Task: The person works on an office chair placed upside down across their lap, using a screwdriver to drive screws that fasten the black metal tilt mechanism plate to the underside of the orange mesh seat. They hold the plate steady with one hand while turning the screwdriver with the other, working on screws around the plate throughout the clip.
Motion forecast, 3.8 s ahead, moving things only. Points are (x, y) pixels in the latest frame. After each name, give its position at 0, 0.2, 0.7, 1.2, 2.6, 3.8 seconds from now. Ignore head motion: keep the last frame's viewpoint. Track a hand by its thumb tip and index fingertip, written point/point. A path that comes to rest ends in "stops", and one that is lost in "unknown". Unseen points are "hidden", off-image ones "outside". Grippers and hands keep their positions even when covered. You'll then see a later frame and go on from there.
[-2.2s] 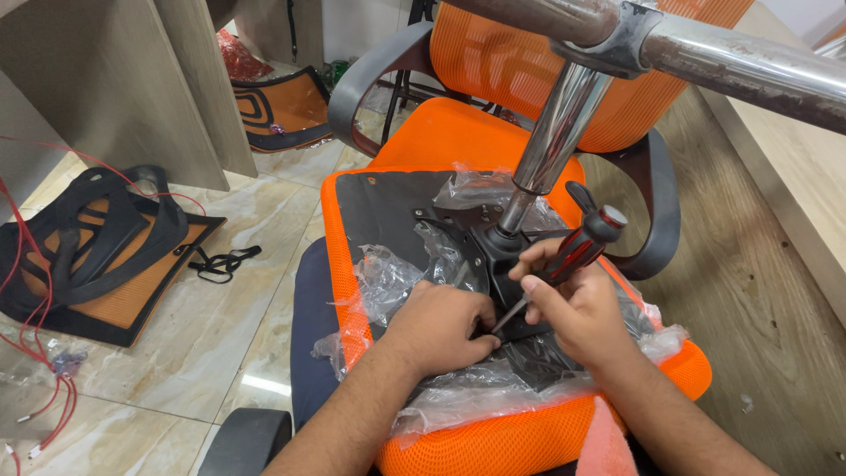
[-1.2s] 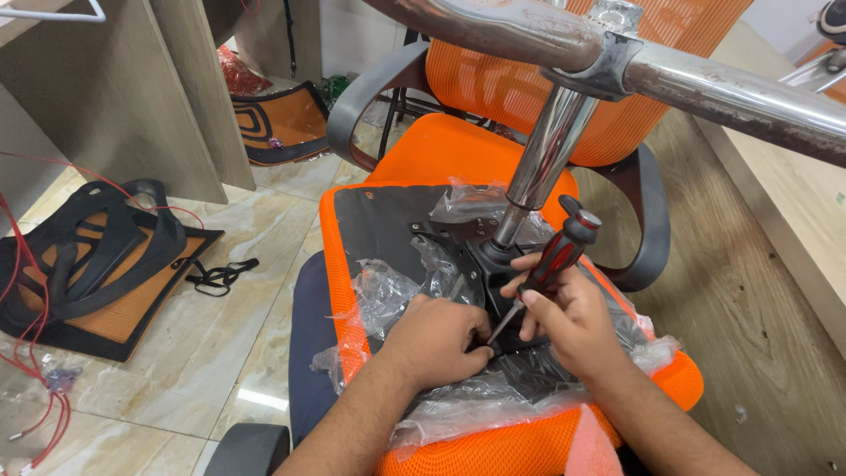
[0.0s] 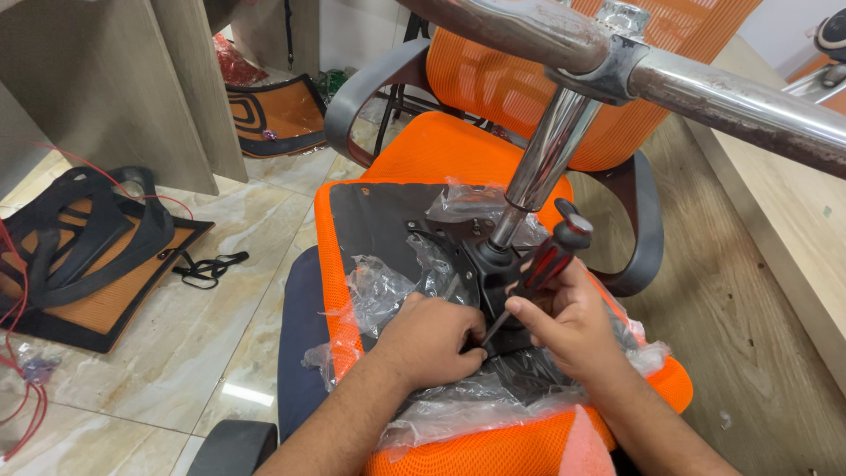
red and black screwdriver: (535, 275) (540, 275) (553, 282) (551, 278) (532, 267) (539, 272)
right hand: (515, 304)/(529, 266) (516, 302)/(532, 266) (516, 300)/(522, 277) (513, 298)/(520, 279) (507, 282)/(518, 261) (516, 284)/(530, 262)

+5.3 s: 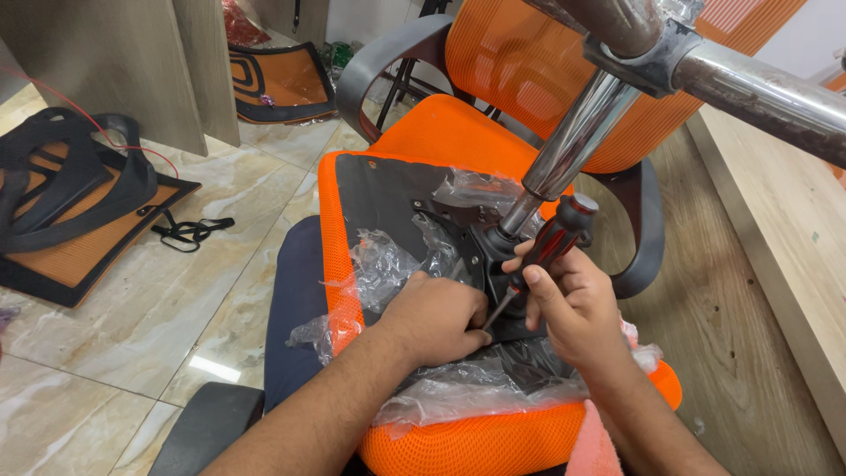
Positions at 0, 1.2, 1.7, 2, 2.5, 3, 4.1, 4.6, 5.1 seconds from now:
red and black screwdriver: (538, 258) (539, 260) (551, 259) (551, 259) (556, 263) (552, 260) (559, 266) (553, 260) (569, 267)
left hand: (484, 346)/(468, 338) (485, 349)/(475, 333) (483, 343)/(472, 336) (484, 346)/(469, 334) (487, 346)/(471, 334) (487, 341)/(479, 329) (499, 334)/(486, 324) stops
right hand: (533, 269)/(525, 252) (540, 274)/(536, 239) (546, 265)/(547, 238) (557, 268)/(550, 233) (540, 270)/(549, 233) (548, 271)/(567, 235) (534, 286)/(542, 255) (532, 287)/(534, 262) (538, 283)/(543, 260)

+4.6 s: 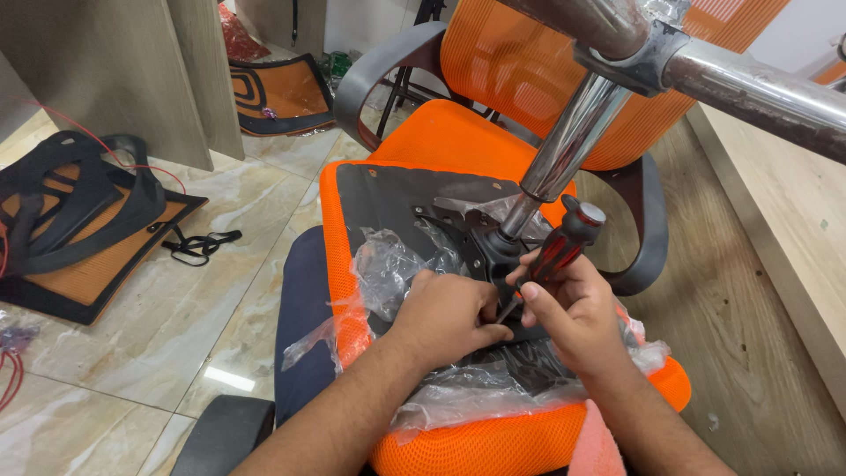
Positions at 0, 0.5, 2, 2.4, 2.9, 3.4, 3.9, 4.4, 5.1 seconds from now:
red and black screwdriver: (549, 260) (565, 267) (554, 265) (555, 264) (559, 263) (552, 264) (554, 269) (547, 267) (540, 261)
left hand: (501, 341)/(479, 328) (499, 340)/(482, 330) (491, 345)/(487, 329) (484, 353)/(476, 334) stops
right hand: (528, 289)/(530, 263) (534, 284)/(539, 261) (540, 287)/(541, 262) (562, 290)/(550, 246) (563, 272)/(568, 233) (568, 251)/(561, 221) (593, 257)/(579, 224) (586, 250)/(557, 221) (585, 235)/(544, 224)

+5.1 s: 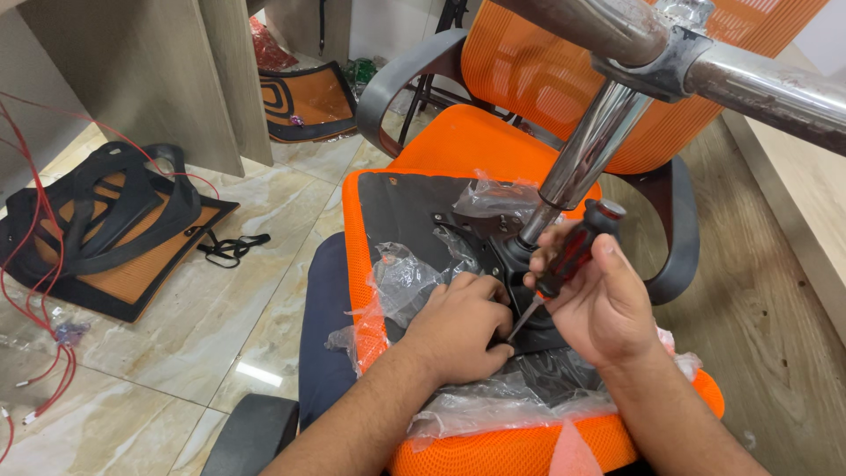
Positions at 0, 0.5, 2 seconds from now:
right hand: (609, 242)/(567, 230) (604, 236)/(555, 244) (583, 258)/(582, 223)

